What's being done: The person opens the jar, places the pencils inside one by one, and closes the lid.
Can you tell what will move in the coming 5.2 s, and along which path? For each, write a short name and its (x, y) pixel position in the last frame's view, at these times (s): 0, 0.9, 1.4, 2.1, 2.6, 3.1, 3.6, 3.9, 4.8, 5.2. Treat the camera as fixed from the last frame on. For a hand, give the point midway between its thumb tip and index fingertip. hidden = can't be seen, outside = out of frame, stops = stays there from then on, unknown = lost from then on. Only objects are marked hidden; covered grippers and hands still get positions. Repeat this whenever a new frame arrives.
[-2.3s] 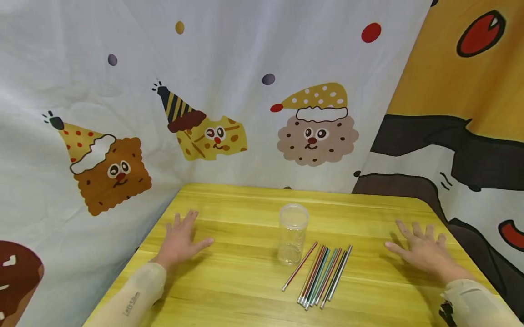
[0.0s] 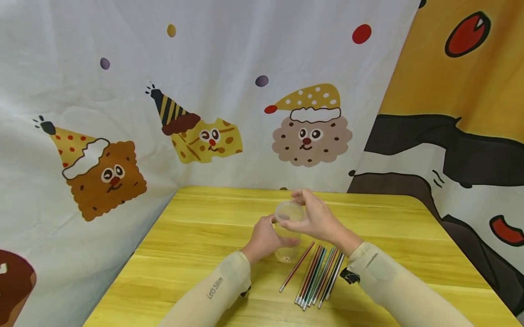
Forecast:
clear plastic jar lid: (288, 213) (289, 214) (288, 213) (326, 186) (355, 213) (360, 221) stops
bunch of colored pencils: (317, 277) (317, 277) (317, 277) (317, 277) (317, 277) (317, 277) (317, 277) (317, 277) (317, 272) (320, 255)
right hand: (288, 211) (285, 211) (283, 211) (322, 183) (355, 209) (364, 218) (360, 214) (336, 234) (306, 271) (309, 248)

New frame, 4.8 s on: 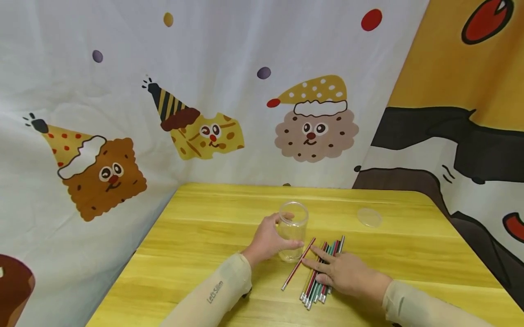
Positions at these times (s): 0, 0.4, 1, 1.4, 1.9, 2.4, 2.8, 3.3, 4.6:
red striped pencil: (299, 263) (303, 264) (302, 266) (302, 264) (309, 241) (314, 173) (315, 183) (294, 213) (290, 226)
bunch of colored pencils: (322, 272) (325, 255) stops
right hand: (310, 271) (314, 247) (300, 237) (302, 236) (311, 214) (348, 166) (345, 171) (314, 195) (331, 215)

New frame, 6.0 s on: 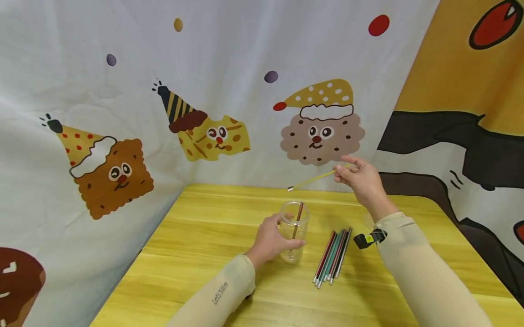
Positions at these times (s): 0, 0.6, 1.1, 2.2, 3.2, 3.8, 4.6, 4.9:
yellow pencil: (320, 176) (305, 203) (293, 227) stops
blue striped pencil: (344, 253) (344, 253) (344, 253) hidden (345, 253) (351, 256) (379, 245) (361, 194)
right hand: (340, 161) (313, 180) (296, 202) (291, 207) (360, 240) (363, 242) (368, 221) (375, 173)

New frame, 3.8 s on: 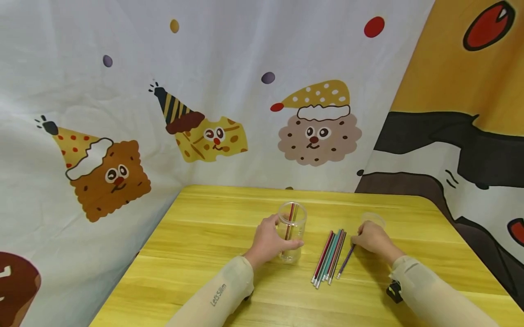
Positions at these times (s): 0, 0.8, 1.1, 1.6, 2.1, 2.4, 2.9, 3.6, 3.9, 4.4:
blue striped pencil: (349, 255) (376, 244) (358, 193) (326, 185) (300, 207) (296, 220) (294, 226) stops
right hand: (361, 241) (365, 220) (372, 172) (351, 164) (312, 186) (301, 198) (297, 206) (294, 212) stops

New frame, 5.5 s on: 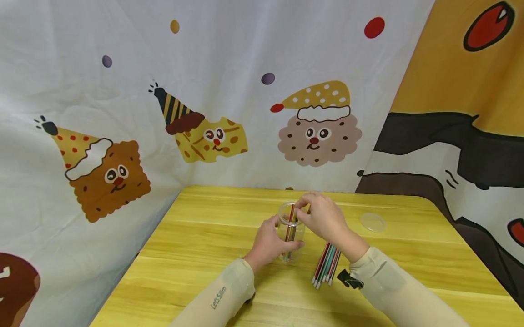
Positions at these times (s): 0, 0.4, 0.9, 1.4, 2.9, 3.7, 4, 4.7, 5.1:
right hand: (298, 212) (297, 213) (297, 210) (320, 210) (321, 245) (326, 262) (325, 260) (333, 271) (334, 265)

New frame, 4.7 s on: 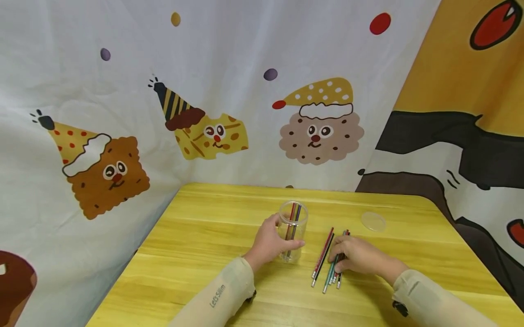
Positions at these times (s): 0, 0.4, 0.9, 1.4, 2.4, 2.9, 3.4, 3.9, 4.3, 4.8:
black striped pencil: (343, 260) (344, 261) (346, 260) (346, 260) (384, 252) (392, 256) (352, 180) (300, 217) (294, 230) (293, 232)
right hand: (334, 270) (335, 264) (335, 259) (344, 273) (381, 246) (388, 238) (365, 161) (309, 195) (298, 211) (297, 214)

